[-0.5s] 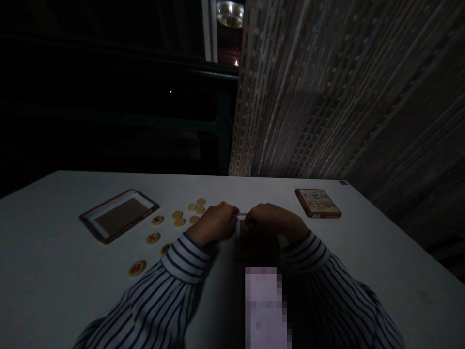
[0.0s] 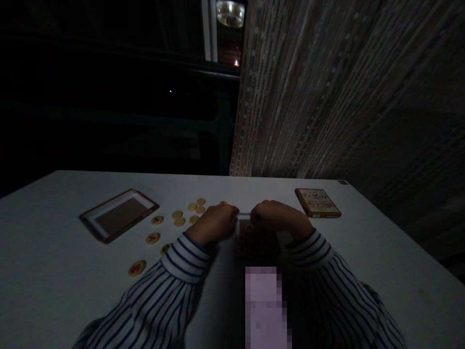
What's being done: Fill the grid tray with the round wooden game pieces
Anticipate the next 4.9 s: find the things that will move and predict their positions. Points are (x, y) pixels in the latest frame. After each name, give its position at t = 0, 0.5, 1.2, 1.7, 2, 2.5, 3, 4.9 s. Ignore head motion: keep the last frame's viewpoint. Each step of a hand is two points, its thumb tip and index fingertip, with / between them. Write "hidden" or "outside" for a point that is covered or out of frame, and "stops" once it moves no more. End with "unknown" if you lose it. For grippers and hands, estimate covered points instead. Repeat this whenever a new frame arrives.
left hand: (236, 218)/(240, 219) (235, 218)/(239, 219) (234, 208)/(236, 207) (231, 202)/(233, 205) (229, 197)/(230, 201) (207, 180)/(207, 182) (176, 180)/(177, 180) unknown
right hand: (259, 222)/(256, 223) (258, 221)/(258, 223) (258, 212)/(258, 215) (256, 206)/(256, 208) (253, 200)/(256, 204) (251, 198)/(250, 199) (248, 201)/(246, 201) (191, 221)/(194, 220)

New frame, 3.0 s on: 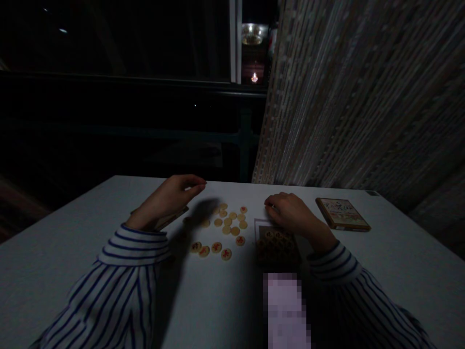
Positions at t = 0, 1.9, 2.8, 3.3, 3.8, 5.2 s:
round wooden game piece with red character: (218, 222) (216, 221) (212, 206) (210, 203) (209, 202) (213, 214)
right hand: (268, 207)/(267, 207) (216, 223)/(218, 221) (214, 209)/(213, 207) (212, 202)/(211, 203) (213, 201)/(213, 202) (215, 220)/(215, 214)

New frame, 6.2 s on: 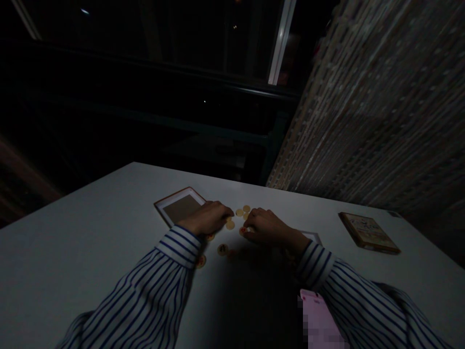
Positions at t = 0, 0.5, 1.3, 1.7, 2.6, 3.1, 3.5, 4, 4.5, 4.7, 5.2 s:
round wooden game piece with red character: (228, 218) (231, 209) (231, 194) (232, 196) (233, 202) (229, 208) (225, 215) stops
left hand: (228, 219)/(235, 220) (234, 211)/(236, 211) (233, 196)/(235, 193) (235, 196)/(236, 193) (227, 193)/(229, 191) (218, 190)/(222, 187) (219, 194)/(222, 190) (222, 196)/(225, 192) (223, 197)/(226, 194) (223, 197)/(226, 194) (225, 196)/(230, 193)
right hand: (243, 233)/(245, 230) (245, 231)/(246, 222) (247, 215)/(246, 212) (236, 206)/(236, 197) (233, 205)/(232, 199) (229, 211)/(230, 211) (226, 215)/(229, 217) (249, 201)/(244, 198) (245, 209)/(245, 207) (247, 207)/(247, 207) (245, 203)/(245, 206)

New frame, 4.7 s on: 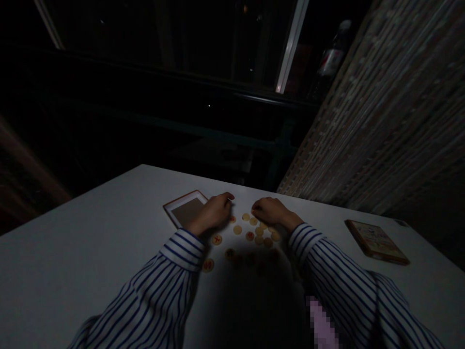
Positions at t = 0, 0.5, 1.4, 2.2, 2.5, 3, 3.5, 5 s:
round wooden game piece with dark character: (254, 212) (252, 208) (249, 202) (249, 203) (253, 204) (259, 206) (265, 211) (302, 216)
left hand: (231, 201)/(234, 199) (233, 201)/(238, 198) (249, 207)/(249, 198) (252, 206)/(252, 203) (255, 208)/(254, 203) (262, 213)/(261, 205) (268, 218)/(266, 210) (304, 223)/(301, 216)
right hand: (254, 212)/(253, 211) (252, 208)/(251, 211) (251, 200)/(247, 202) (255, 201)/(248, 203) (261, 200)/(254, 203) (276, 201)/(269, 202) (281, 207)/(273, 207) (312, 215)/(309, 216)

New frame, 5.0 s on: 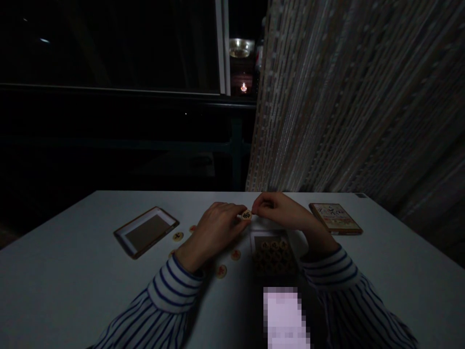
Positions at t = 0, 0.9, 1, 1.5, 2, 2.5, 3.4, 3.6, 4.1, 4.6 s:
round wooden game piece with dark character: (246, 214) (251, 215) (251, 215) (249, 212) (249, 214) (249, 216) (248, 213) (249, 213) (254, 214) (259, 225)
left hand: (248, 221)/(248, 214) (251, 219)/(252, 212) (251, 218)/(252, 212) (247, 213)/(251, 211) (248, 214)/(254, 212) (250, 216)/(254, 211) (248, 212)/(248, 210) (248, 212)/(248, 210) (247, 211)/(246, 207) (245, 216)/(246, 210)
right hand: (254, 212)/(253, 213) (256, 213)/(254, 212) (255, 213)/(254, 213) (253, 214)/(250, 212) (249, 215)/(251, 215) (255, 215)/(251, 216) (250, 219)/(246, 210) (250, 219)/(246, 210) (256, 219)/(252, 212) (262, 229)/(261, 226)

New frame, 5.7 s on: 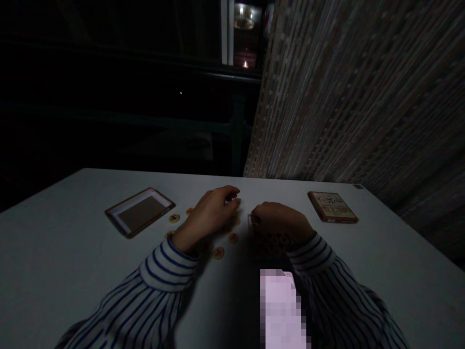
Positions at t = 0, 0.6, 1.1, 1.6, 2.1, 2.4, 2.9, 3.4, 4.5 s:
round wooden game piece with dark character: (255, 221) (255, 223) (255, 222) (256, 224) (256, 230) (256, 230) (256, 230) (256, 230) hidden
left hand: (239, 199)/(241, 192) (241, 200)/(242, 195) (241, 200)/(242, 195) (242, 201)/(243, 196) (237, 199)/(238, 193) (232, 194)/(233, 189) (227, 192)/(228, 187) (212, 190)/(213, 185) (192, 200)/(197, 193)
right hand: (258, 225)/(258, 225) (259, 226)/(258, 226) (259, 224)/(258, 226) (260, 224)/(259, 226) (263, 218)/(262, 220) (261, 206)/(262, 210) (259, 197)/(259, 200) (257, 195)/(255, 197) (216, 212)/(217, 208)

